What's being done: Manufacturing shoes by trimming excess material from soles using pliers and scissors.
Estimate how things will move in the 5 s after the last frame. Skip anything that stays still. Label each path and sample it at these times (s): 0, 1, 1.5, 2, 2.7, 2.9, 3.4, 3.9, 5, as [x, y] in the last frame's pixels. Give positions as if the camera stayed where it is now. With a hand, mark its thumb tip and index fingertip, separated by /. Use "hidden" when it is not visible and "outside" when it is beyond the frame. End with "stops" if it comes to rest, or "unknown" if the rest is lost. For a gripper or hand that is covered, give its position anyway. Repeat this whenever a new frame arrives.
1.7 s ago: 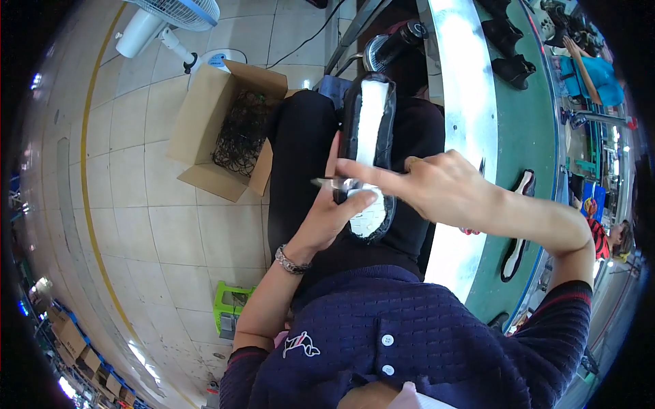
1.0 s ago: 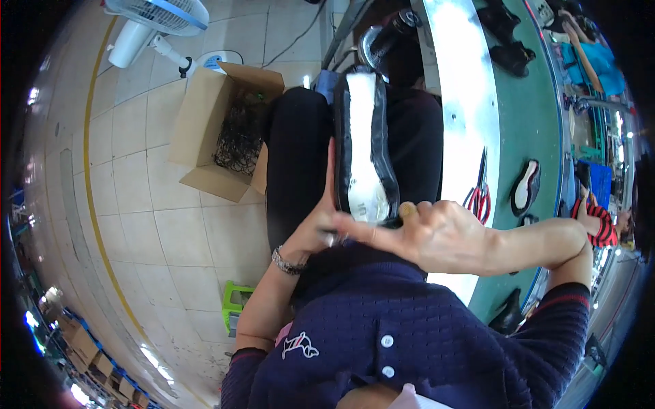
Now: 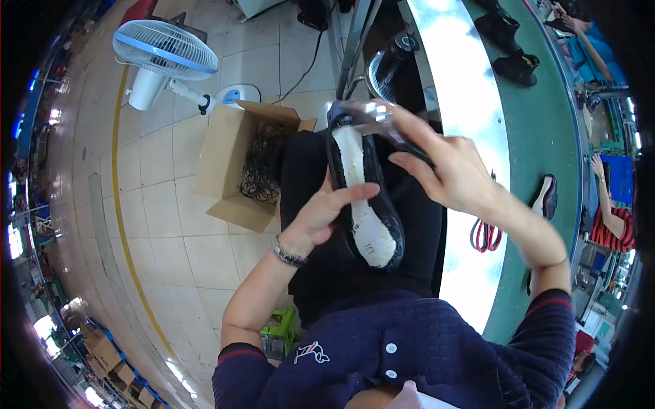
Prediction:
black ankle boot with white insole: [364, 189] [368, 217] [361, 226] [383, 232] [530, 161] [539, 175] stops
black ankle boot with white insole: [516, 69] [516, 69] [516, 69] [516, 69] [516, 69] [516, 69] [527, 84] [452, 173] [360, 188]
green-handled lasting pliers: [389, 128] [417, 263] [424, 240] [488, 207] [480, 200] [480, 200] [480, 200] [480, 200] [436, 176]
left hand: [372, 197]/[352, 160] [392, 215]/[367, 173] [339, 165]/[379, 183] [380, 141]/[417, 201] [359, 130]/[384, 136] [361, 134]/[385, 142] [384, 155]/[393, 153] [418, 231]/[414, 146] [347, 178]/[338, 152]
right hand: [406, 155]/[389, 109] [406, 255]/[417, 281] [422, 244]/[432, 249] [448, 223]/[459, 183] [540, 177]/[536, 181] [529, 122]/[540, 118] [544, 79]/[542, 88] [512, 120]/[495, 112] [445, 201]/[436, 154]

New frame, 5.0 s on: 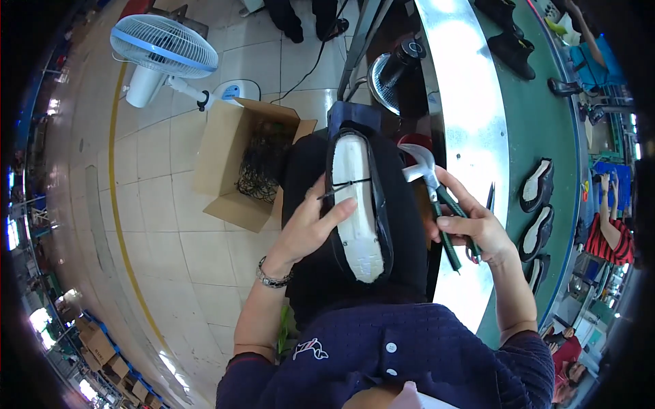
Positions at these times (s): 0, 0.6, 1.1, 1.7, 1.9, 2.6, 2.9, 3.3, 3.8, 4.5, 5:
black ankle boot with white insole: [358, 202] [363, 204] [365, 208] [361, 206] [361, 207] [373, 190] [368, 215] [364, 230] [373, 239] [361, 227] [361, 233]
green-handled lasting pliers: [435, 196] [391, 177] [397, 172] [371, 137] [369, 145] [424, 189] [415, 228] [419, 284] [414, 279] [428, 253] [463, 207]
left hand: [345, 194]/[337, 164] [345, 146]/[346, 129] [345, 144]/[349, 128] [342, 146]/[344, 125] [340, 156]/[338, 127] [367, 271]/[343, 175] [365, 214]/[357, 166] [380, 209]/[365, 193] [396, 226]/[377, 207] [363, 200]/[357, 196] [365, 211]/[355, 189]
right hand: [443, 221]/[436, 171] [398, 200]/[391, 155] [411, 201]/[399, 158] [403, 174]/[380, 114] [393, 170]/[367, 119] [384, 254]/[396, 186] [393, 273]/[405, 217] [412, 295]/[403, 283] [395, 292]/[424, 299] [412, 238]/[419, 261] [465, 208]/[470, 195]

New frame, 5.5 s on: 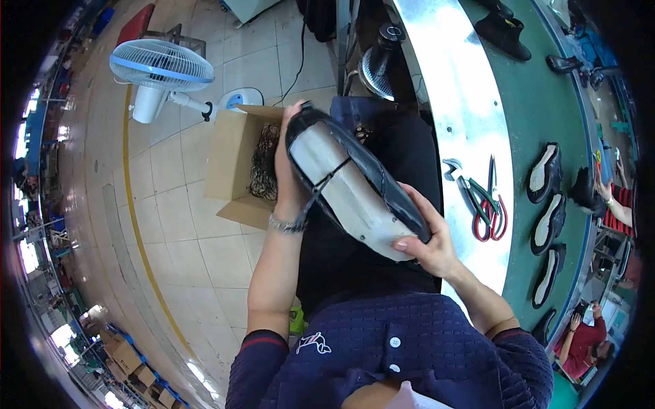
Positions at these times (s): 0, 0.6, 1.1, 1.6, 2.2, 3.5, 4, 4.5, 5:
black ankle boot with white insole: [353, 184] [303, 189] [314, 189] [335, 186] [333, 183] [367, 182] [381, 102] [382, 122] [378, 126]
green-handled lasting pliers: [469, 189] [468, 189] [463, 142] [463, 142] [463, 142] [463, 131] [476, 145] [438, 128] [439, 107]
red-handled scissors: [490, 204] [490, 204] [490, 204] [485, 214] [373, 226] [487, 209] stops
black zip tie: [327, 179] [285, 163] [294, 160] [316, 164] [326, 158] hidden hidden hidden hidden
left hand: [281, 122]/[303, 111] [255, 152]/[281, 147] [258, 181]/[274, 162] [316, 181]/[296, 154] [315, 165]/[312, 166] [380, 173]/[382, 138] [382, 74]/[366, 76] [392, 145]/[381, 96] [395, 144]/[391, 107]
right hand: [389, 249]/[394, 189] [464, 215]/[474, 203] [473, 167]/[488, 158] [478, 229]/[484, 225] [387, 228]/[379, 265] [449, 129]/[480, 128] [466, 143]/[464, 125] [431, 140]/[416, 99] [446, 139]/[423, 95]

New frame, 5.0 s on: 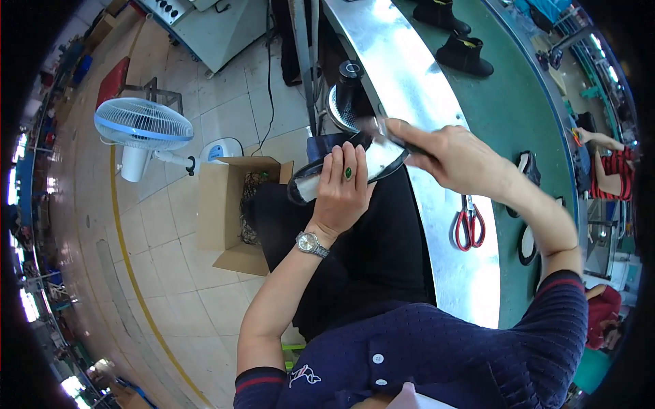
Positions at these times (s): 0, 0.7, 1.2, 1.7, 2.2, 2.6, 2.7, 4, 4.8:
black ankle boot with white insole: [350, 167] [351, 159] [340, 168] [352, 159] [352, 158] [346, 158] [347, 157] [318, 232] [324, 226]
green-handled lasting pliers: [401, 141] [408, 127] [383, 129] [385, 184] [374, 130] [352, 150] [355, 143] [336, 244] [323, 245]
left hand: [368, 180]/[359, 147] [372, 172]/[361, 144] [366, 164]/[358, 148] [346, 169]/[327, 131] [348, 183]/[338, 151] [345, 184]/[328, 152] [343, 185]/[323, 149] [294, 251]/[300, 254] [308, 228]/[303, 199]
right hand: [413, 168]/[386, 131] [400, 145]/[395, 112] [390, 152]/[377, 106] [382, 193]/[371, 170] [385, 166]/[366, 128] [375, 167]/[351, 121] [374, 168]/[351, 121] [359, 257]/[332, 223] [353, 251]/[313, 230]

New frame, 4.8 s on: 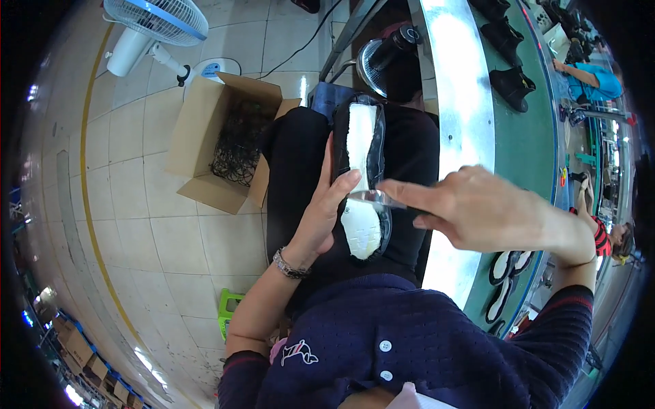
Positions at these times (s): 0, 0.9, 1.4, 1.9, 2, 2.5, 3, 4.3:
black ankle boot with white insole: [362, 176] [354, 184] [358, 183] [360, 184] [359, 185] [362, 183] [371, 172] [416, 203]
green-handled lasting pliers: [387, 198] [362, 172] [397, 207] [358, 215] [364, 201] [352, 253] [349, 203] [460, 178]
left hand: [354, 173]/[338, 138] [360, 201]/[338, 150] [322, 193]/[342, 163] [360, 207]/[334, 165] [372, 225]/[336, 165] [374, 247]/[336, 177] [359, 234]/[346, 179] [366, 257]/[338, 173]
right hand: [413, 214]/[377, 178] [390, 195]/[351, 151] [421, 213]/[360, 218] [408, 206]/[342, 190] [400, 211]/[345, 186] [389, 242]/[335, 238] [397, 203]/[343, 171] [382, 262]/[410, 202]

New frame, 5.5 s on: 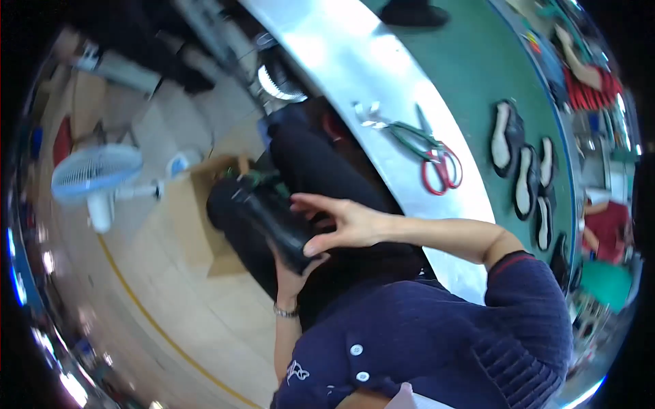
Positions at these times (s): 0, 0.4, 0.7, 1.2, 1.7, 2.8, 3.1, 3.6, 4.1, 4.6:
black ankle boot with white insole: [276, 220] [327, 139] [481, 88] [490, 92] stops
black ankle boot with white insole: [413, 12] [413, 12] [413, 12] [431, 12] [413, 35] [270, 223] [281, 202] [286, 200] [281, 205] [280, 204]
green-handled lasting pliers: [397, 130] [397, 130] [397, 130] [397, 130] [397, 130] [399, 125] [315, 158] [263, 165] [262, 158] [220, 154]
left hand: [328, 263]/[283, 220] [334, 217]/[309, 147] [351, 191]/[317, 139] [334, 213]/[327, 181] [334, 200]/[285, 137] [248, 212]/[255, 199] [259, 188]/[229, 169] [236, 167]/[231, 151] [235, 186]/[228, 164] [237, 187]/[229, 169]
right hand: [318, 250]/[301, 189] [386, 217]/[374, 171] [487, 111]/[482, 111] [400, 6]/[416, 2] outside/[452, 3] [402, 124]/[398, 110] [326, 173]/[309, 135] [269, 178]/[262, 154] [302, 172]/[263, 139] [268, 169]/[210, 131]

